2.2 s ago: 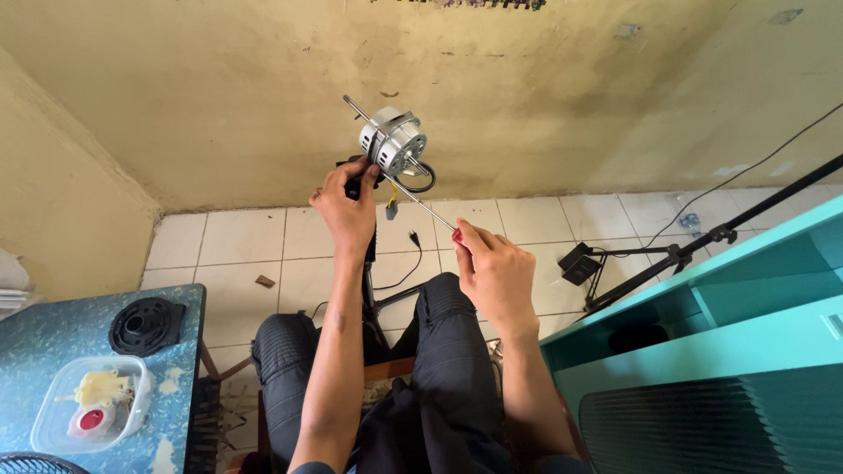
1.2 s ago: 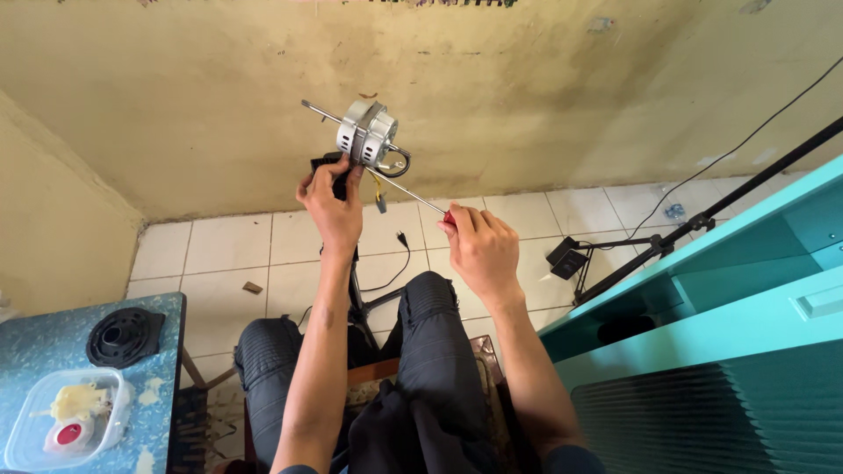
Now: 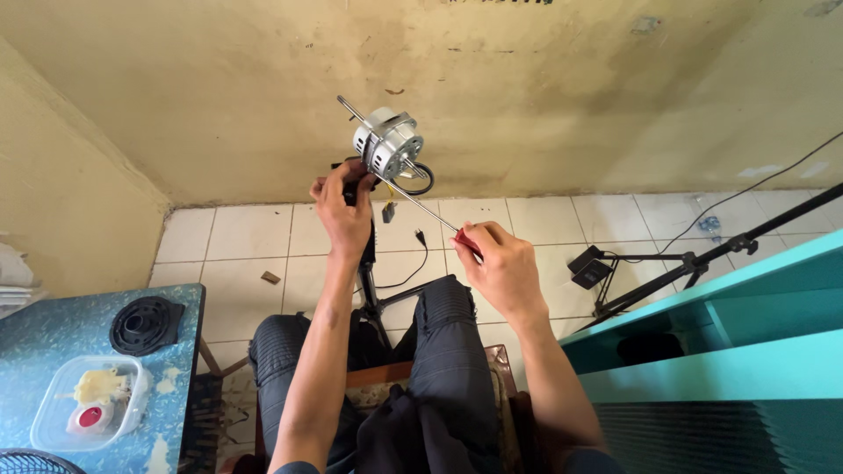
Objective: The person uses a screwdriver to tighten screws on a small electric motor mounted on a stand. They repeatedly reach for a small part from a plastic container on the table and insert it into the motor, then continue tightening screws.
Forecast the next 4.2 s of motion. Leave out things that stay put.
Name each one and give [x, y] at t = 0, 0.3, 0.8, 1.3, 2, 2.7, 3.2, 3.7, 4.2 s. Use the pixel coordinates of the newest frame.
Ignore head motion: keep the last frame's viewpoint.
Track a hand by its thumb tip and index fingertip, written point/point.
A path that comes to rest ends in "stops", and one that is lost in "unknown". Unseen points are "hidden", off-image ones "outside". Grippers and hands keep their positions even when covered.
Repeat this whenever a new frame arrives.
red-handled screwdriver: [444, 221] [438, 229] [434, 230] [438, 231] [275, 269] [113, 366] [124, 374] stops
silver electric fan motor: [387, 142] [387, 146] [390, 145] [390, 146] [351, 155] stops
left hand: [369, 177]/[358, 165] [367, 182]/[355, 165] [370, 178]/[361, 165] [374, 179]/[364, 165] [238, 259]/[238, 242] [74, 406]/[63, 402] [118, 426]/[128, 423] [135, 423]/[149, 421] [152, 414]/[162, 416]
right hand: [453, 241]/[462, 228] [447, 252]/[461, 251] [439, 249]/[451, 250] [443, 247]/[459, 243] [296, 294]/[295, 278] [119, 374]/[121, 371] [128, 391]/[132, 382] [133, 395]/[136, 388] [132, 391]/[139, 382]

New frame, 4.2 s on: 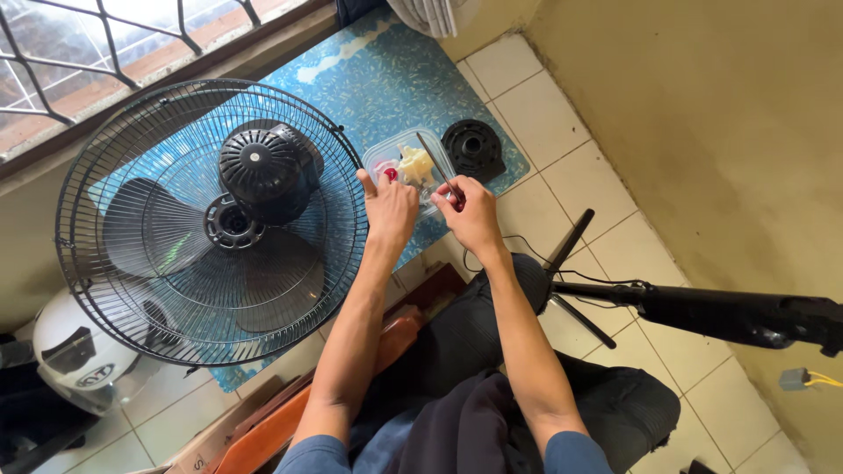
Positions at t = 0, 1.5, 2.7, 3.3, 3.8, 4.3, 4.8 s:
red-handled screwdriver: [444, 180] [729, 372] outside outside outside outside outside
small metal screw: hidden [708, 324] [825, 452] [830, 452] [829, 442] hidden hidden
left hand: [401, 202]/[402, 209] [708, 325]/[717, 315] [806, 438]/[835, 445] [814, 440]/[835, 442] [813, 434]/[814, 426] [831, 397]/[814, 390] outside
right hand: [434, 196]/[442, 195] [705, 328]/[695, 313] [817, 464]/[837, 446] [818, 464]/[833, 442] [832, 455]/outside outside outside

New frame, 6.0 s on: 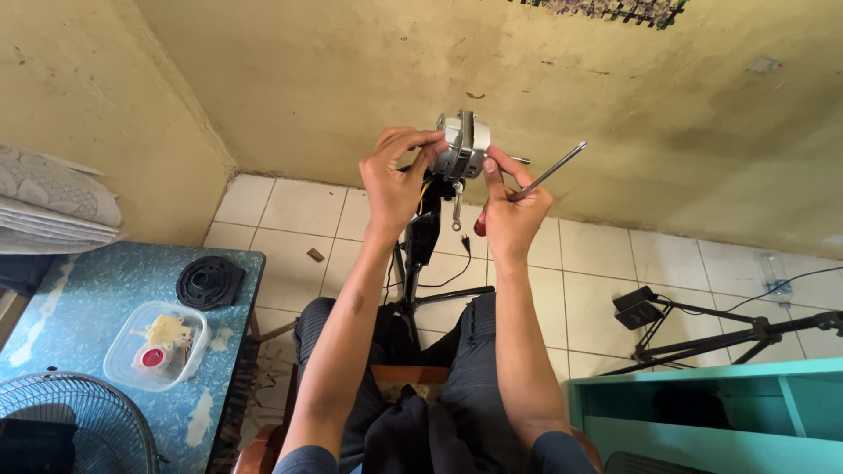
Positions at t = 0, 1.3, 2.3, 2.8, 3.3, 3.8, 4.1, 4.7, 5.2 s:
red-handled screwdriver: [522, 194] [506, 175] [504, 173] [499, 167] [492, 164] [502, 175] [503, 175] [520, 167] [501, 179]
left hand: [439, 145]/[439, 133] [452, 152]/[450, 138] [470, 174]/[452, 156] [472, 167]/[451, 151] stops

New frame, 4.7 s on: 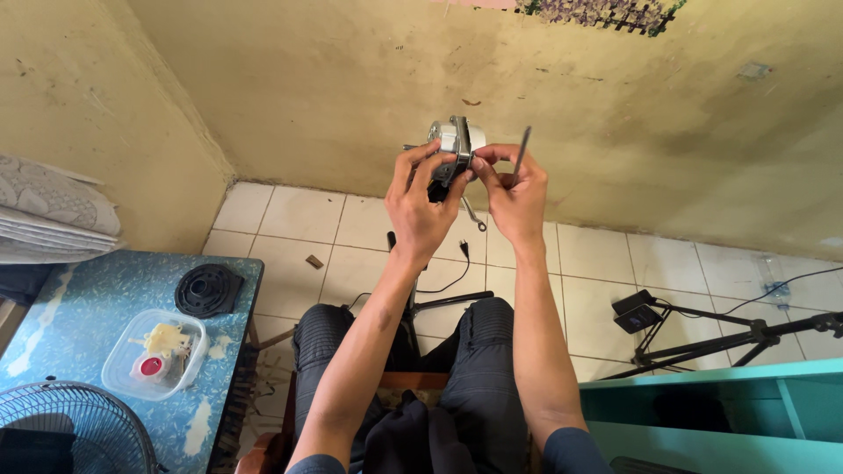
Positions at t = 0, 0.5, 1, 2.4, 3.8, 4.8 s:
red-handled screwdriver: [516, 171] [497, 183] [497, 189] [496, 191] [493, 195] [500, 187]

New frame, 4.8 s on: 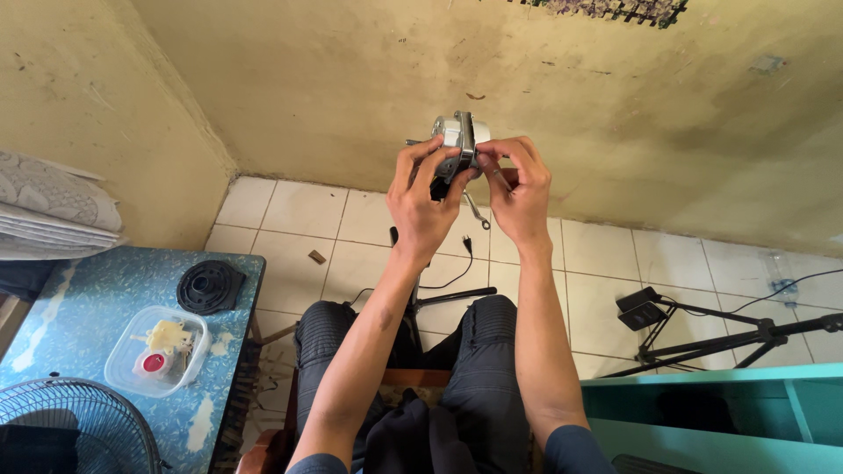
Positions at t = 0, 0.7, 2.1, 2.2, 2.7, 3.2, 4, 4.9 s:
left hand: [471, 169]/[453, 149] [464, 169]/[452, 149] [470, 170]/[452, 150] [470, 170]/[452, 151] [470, 169]/[451, 149] [470, 169]/[452, 149] [469, 169]/[451, 150] [454, 160]/[460, 147]

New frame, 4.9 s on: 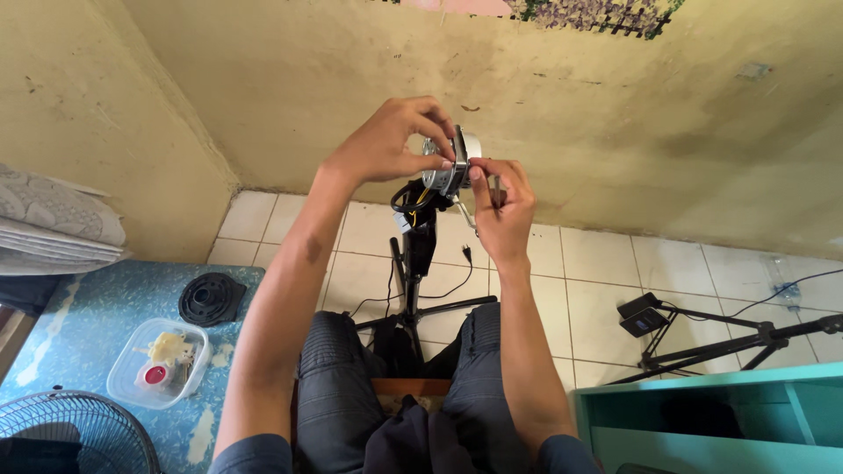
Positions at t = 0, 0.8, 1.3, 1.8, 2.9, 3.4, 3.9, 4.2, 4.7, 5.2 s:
red-handled screwdriver: [498, 195] [523, 204] [535, 209] [524, 241] [540, 247] [551, 248] [555, 251] [567, 235] [546, 241] [545, 243]
silver electric fan motor: [452, 159] [459, 171] [457, 174] [464, 174] [469, 171] [466, 171] [467, 173] [465, 173] [454, 175] [453, 176]
small metal screw: [469, 165] [495, 169] stops
left hand: [447, 170]/[452, 157] [483, 180]/[490, 153] [485, 175]/[483, 157] [493, 171]/[485, 157] [492, 159]/[490, 147] [490, 157]/[486, 150] [480, 130]/[487, 144] [481, 142]/[480, 142] [472, 146]/[476, 148] [473, 148]/[477, 150]
right hand: [474, 167]/[475, 159] [499, 181]/[494, 163] [513, 208]/[523, 196] [524, 258]/[520, 240] [536, 253]/[534, 238] [547, 242]/[545, 239] [545, 237]/[545, 238] [555, 222]/[555, 223] [532, 230]/[535, 225] [526, 226]/[530, 227]

